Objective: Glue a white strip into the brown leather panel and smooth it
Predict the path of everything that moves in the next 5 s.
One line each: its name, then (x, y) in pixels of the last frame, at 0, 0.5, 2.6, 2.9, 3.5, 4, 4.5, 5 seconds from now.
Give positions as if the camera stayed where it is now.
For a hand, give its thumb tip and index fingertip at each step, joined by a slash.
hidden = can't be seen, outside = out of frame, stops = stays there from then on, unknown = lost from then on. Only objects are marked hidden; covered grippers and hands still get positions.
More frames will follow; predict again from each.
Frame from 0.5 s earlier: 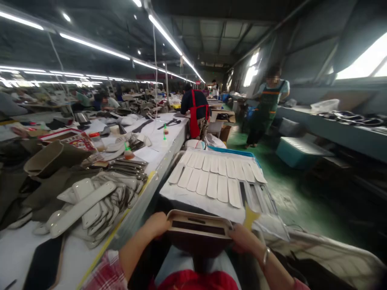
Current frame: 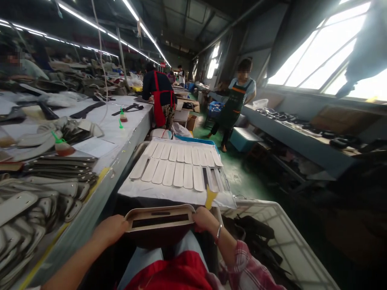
brown leather bag shell: (161, 233) (155, 228) hidden hidden (159, 232) (159, 232) (161, 229) (154, 231)
white strip with dark lining: (198, 178) (198, 178) (208, 177) (210, 164) (170, 172) (168, 190) (162, 205) (154, 215)
left hand: (128, 224)/(124, 232) (129, 220)/(123, 232) (154, 195)/(166, 192) (159, 183)/(156, 171) (159, 175)/(153, 172) (149, 206)/(145, 204) (145, 215)/(147, 211) (124, 215)/(125, 209)
right hand: (190, 217)/(193, 227) (189, 221)/(190, 227) (207, 170)/(207, 173) (211, 157)/(209, 160) (176, 197)/(186, 163) (177, 208)/(179, 182) (181, 213)/(175, 190) (167, 226)/(159, 205)

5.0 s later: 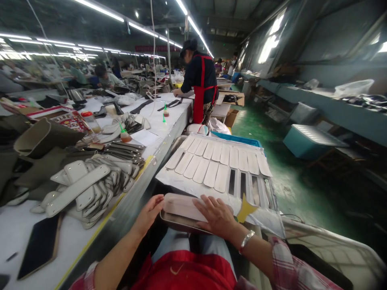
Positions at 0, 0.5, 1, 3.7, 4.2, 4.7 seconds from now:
brown leather bag shell: (186, 224) (184, 228) (193, 222) (199, 225) (190, 224) (192, 225)
white strip with dark lining: (187, 209) (185, 215) (193, 215) (197, 213) (191, 216) (192, 215)
left hand: (162, 200)/(163, 195) (168, 204)/(167, 194) (190, 241)/(193, 221) (171, 204)/(162, 211) (169, 206)/(159, 216) (167, 207)/(159, 215)
right hand: (199, 224)/(194, 201) (203, 232)/(193, 207) (208, 215)/(204, 196) unknown

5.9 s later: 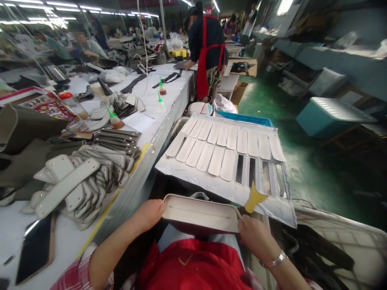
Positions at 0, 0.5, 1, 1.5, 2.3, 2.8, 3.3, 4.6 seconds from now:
brown leather bag shell: (201, 224) (201, 224) (201, 225) (201, 225) (199, 219) (196, 221) (192, 219) (202, 221)
white strip with dark lining: (201, 213) (201, 213) (201, 215) (201, 215) (198, 214) (196, 216) (192, 215) (204, 217)
left hand: (165, 204)/(161, 214) (167, 203)/(161, 212) (166, 202)/(162, 213) (165, 200)/(162, 213) (171, 206)/(166, 212) (176, 211)/(169, 215) (221, 240)/(229, 227) (201, 232)/(203, 208)

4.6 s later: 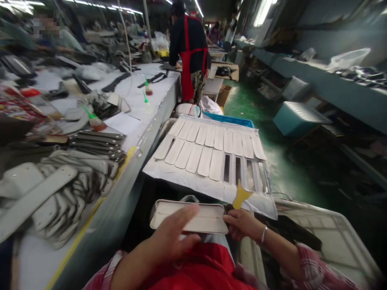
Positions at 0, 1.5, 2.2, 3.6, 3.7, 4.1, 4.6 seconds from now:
brown leather bag shell: (192, 222) (193, 235) (199, 242) (190, 231) (189, 230) (188, 230) (197, 235)
white strip with dark lining: (193, 218) (195, 229) (202, 239) (190, 231) (189, 230) (188, 228) (198, 236)
left hand: (191, 234)/(193, 210) (187, 215)/(192, 204) (211, 231)/(219, 229) (173, 216)/(185, 214) (170, 214)/(182, 213) (159, 213)/(170, 210) (184, 238)/(193, 229)
right hand: (219, 214)/(226, 221) (229, 233)/(225, 214) (229, 232)/(221, 229) (194, 215)/(188, 215) (188, 214)/(183, 213) (170, 209)/(168, 211) (214, 228)/(209, 215)

